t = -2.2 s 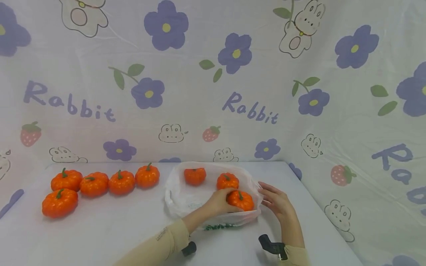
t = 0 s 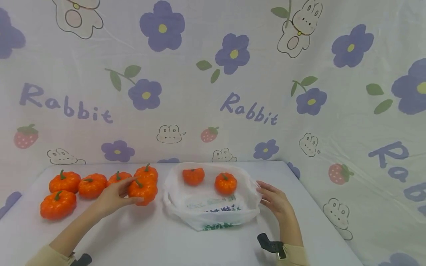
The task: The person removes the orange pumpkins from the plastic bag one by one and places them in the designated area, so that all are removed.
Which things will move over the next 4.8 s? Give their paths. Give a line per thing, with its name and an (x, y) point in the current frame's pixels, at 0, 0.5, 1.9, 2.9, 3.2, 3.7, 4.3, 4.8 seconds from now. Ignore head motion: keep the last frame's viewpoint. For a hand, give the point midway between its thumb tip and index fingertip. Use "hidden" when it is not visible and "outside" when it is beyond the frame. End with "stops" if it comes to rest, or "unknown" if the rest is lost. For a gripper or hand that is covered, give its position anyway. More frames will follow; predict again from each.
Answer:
orange pumpkin: (142, 191) (114, 199) (90, 207) (86, 210) stops
left hand: (151, 183) (127, 191) (108, 192) (138, 175) (144, 175) (157, 175) (174, 175) (191, 177)

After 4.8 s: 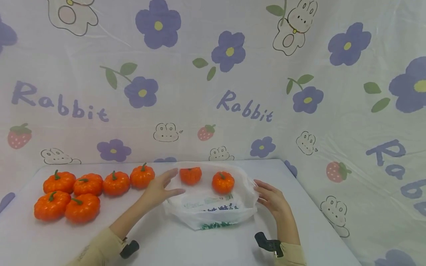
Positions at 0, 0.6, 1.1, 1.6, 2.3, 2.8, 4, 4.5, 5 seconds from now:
orange pumpkin: (223, 183) (223, 183) (223, 183) (223, 183) (223, 182) (223, 183) (208, 187) (190, 187) (172, 186)

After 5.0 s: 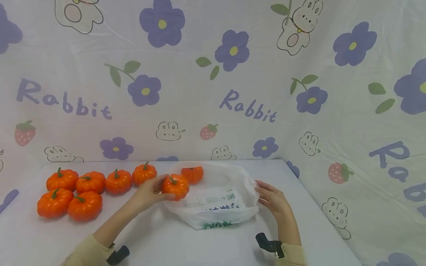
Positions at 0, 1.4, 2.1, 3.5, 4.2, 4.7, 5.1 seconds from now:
orange pumpkin: (175, 187) (122, 194) (119, 197) stops
left hand: (179, 180) (132, 186) (129, 188) (158, 169) (178, 173) (192, 176) (198, 175)

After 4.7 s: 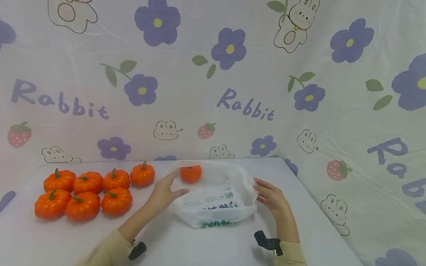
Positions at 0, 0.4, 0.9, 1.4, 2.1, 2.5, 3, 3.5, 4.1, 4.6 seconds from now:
orange pumpkin: (191, 174) (191, 174) (191, 174) (192, 173) (196, 172) (199, 173) (199, 176) (194, 178) (184, 179) (160, 181)
left hand: (191, 176) (197, 175) (198, 170) (200, 170) (199, 171) (202, 169) (202, 171) (197, 173) (188, 174) (167, 177)

